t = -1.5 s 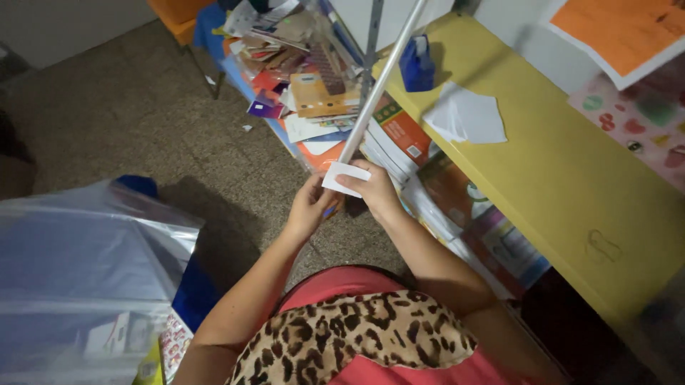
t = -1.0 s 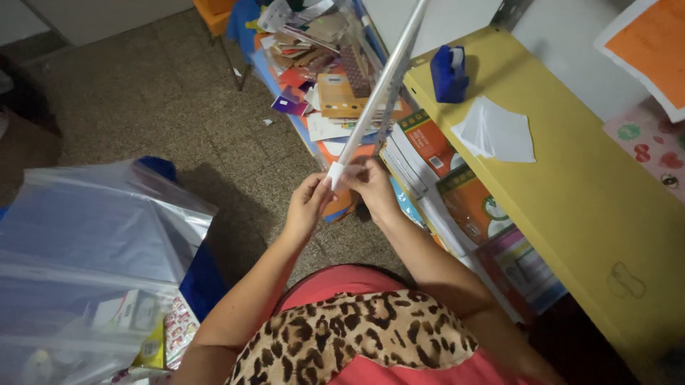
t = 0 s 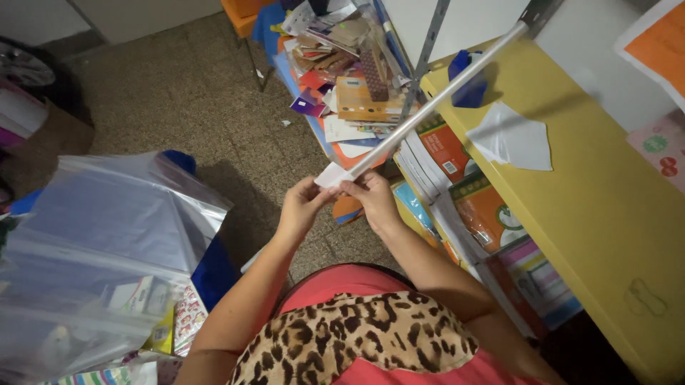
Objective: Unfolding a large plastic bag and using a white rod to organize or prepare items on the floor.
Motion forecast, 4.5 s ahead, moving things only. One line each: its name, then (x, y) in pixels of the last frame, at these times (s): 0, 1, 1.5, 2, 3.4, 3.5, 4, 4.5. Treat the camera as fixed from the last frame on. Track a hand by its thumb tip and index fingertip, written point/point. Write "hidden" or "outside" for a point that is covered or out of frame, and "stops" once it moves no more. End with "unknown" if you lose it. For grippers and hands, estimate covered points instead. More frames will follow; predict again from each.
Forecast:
rolled clear plastic tube: (351, 174) (334, 164) (331, 165) (315, 169) (391, 114) (391, 111) (392, 109) (388, 117)
small white paper slip: (333, 176) (328, 175) (325, 176) (314, 178) (392, 122) (392, 120) (392, 118) (389, 125)
left hand: (339, 188)/(333, 182) (322, 186)/(322, 172) (321, 185)/(319, 170) (322, 189)/(316, 176) (398, 133)/(396, 128) (396, 130)/(395, 126) (398, 127)/(397, 124) (392, 132)/(391, 129)
right hand: (339, 182)/(344, 178) (326, 173)/(330, 179) (326, 175)/(341, 167) (317, 179)/(329, 168) (475, 81)/(477, 86) (473, 80)/(472, 91) (470, 82)/(471, 88) (474, 88)/(474, 94)

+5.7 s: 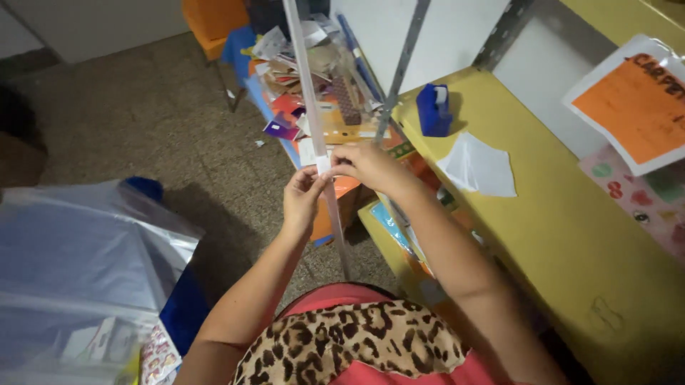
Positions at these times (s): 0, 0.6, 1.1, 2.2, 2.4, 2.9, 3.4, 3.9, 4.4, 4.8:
rolled clear plastic tube: (322, 158) (292, 167) (282, 172) (301, 185) (302, 188) (289, 183) (254, 195) (210, 216) (224, 171) (232, 115)
small white paper slip: (323, 166) (295, 174) (288, 178) (302, 194) (301, 197) (286, 191) (252, 200) (206, 224) (215, 181) (225, 121)
left hand: (327, 174)/(323, 168) (306, 184)/(299, 174) (299, 184)/(290, 179) (307, 208)/(293, 183) (303, 206)/(296, 190) (287, 209)/(286, 202) (246, 223)/(245, 218) (212, 233)/(201, 209) (215, 199)/(210, 187) (221, 131)/(214, 126)
right hand: (330, 172)/(338, 168) (298, 178)/(310, 147) (297, 178)/(297, 174) (296, 204)/(297, 211) (292, 211)/(295, 205) (268, 206)/(280, 203) (242, 197)/(250, 196) (196, 235)/(205, 225) (238, 141)/(239, 136) (263, 86)/(265, 88)

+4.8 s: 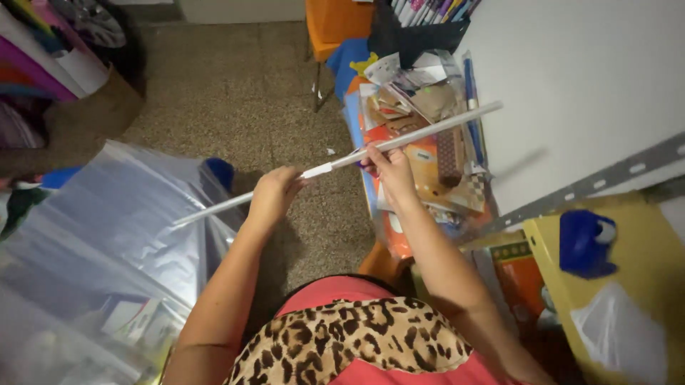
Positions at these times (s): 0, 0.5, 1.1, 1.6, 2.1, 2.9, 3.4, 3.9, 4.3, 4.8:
rolled clear plastic tube: (326, 167) (316, 113) (276, 32) (279, 2) outside outside outside outside outside outside
small white paper slip: (317, 171) (308, 115) (268, 32) (275, 2) outside outside outside outside outside hidden
left hand: (310, 183)/(305, 173) (297, 123)/(290, 118) (241, 36)/(241, 34) (224, 9)/(223, 8) outside outside outside outside outside outside
right hand: (368, 147)/(368, 146) (355, 95)/(357, 99) (310, 22)/(314, 23) outside outside outside outside outside outside outside

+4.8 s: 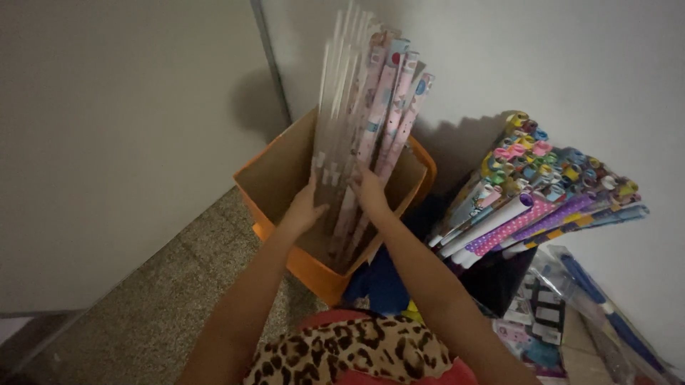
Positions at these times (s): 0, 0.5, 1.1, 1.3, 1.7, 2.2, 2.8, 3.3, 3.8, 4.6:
left hand: (331, 202)/(318, 165) (309, 218)/(285, 186) (228, 372)/(189, 348) outside outside outside outside outside outside outside
right hand: (348, 178)/(357, 159) (335, 187)/(348, 165) (285, 297)/(291, 258) (277, 361)/(279, 318) outside outside outside outside outside outside

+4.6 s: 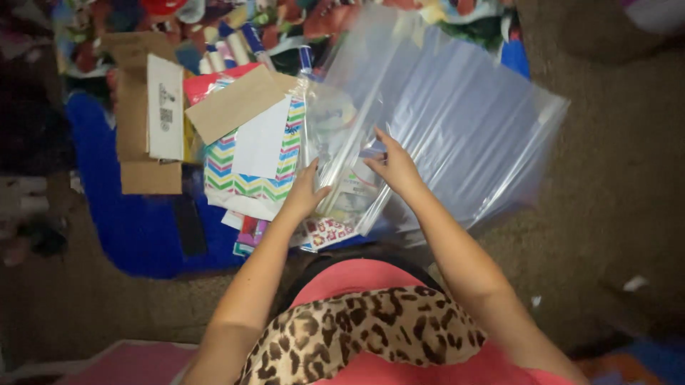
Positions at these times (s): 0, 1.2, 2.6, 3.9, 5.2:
large clear plastic sheet: (423, 134) (404, 143) (406, 139) (409, 137) (415, 117)
left hand: (330, 188)/(317, 158) (305, 173)/(312, 157) (347, 169)/(344, 138) (311, 140)/(317, 133) (316, 79)/(326, 55)
right hand: (363, 161)/(375, 128) (306, 134)/(308, 129) (338, 156)/(348, 161) (395, 175)/(396, 179) (379, 96)/(380, 97)

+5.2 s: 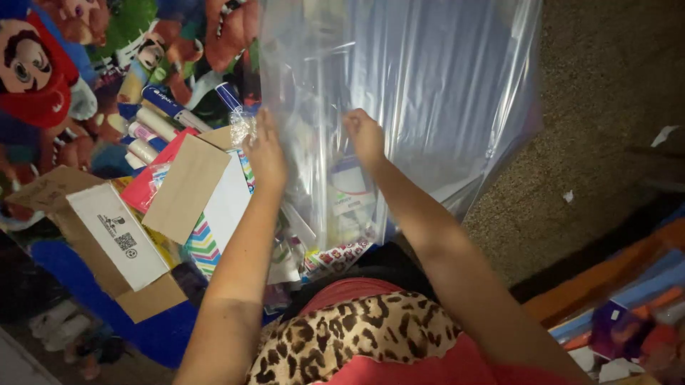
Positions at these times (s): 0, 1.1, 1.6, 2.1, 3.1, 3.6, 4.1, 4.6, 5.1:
large clear plastic sheet: (391, 107) (394, 115) (397, 118) (389, 126) (384, 132) (387, 137) (384, 140) (380, 133) (377, 130)
left hand: (271, 140)/(268, 112) (259, 144)/(241, 110) (354, 169)/(354, 134) (365, 170)/(362, 140) (370, 190)/(377, 169) (374, 193)/(382, 170) (372, 193)/(386, 169) (407, 172)/(393, 162) (403, 173)/(390, 162)
right hand: (346, 119)/(347, 118) (529, 137)/(525, 138) (550, 141)/(536, 151) (548, 154)/(563, 148) (387, 184)/(399, 172) (390, 173)/(408, 164) (393, 169)/(400, 171) (403, 172)/(404, 173) (393, 186)/(400, 167)

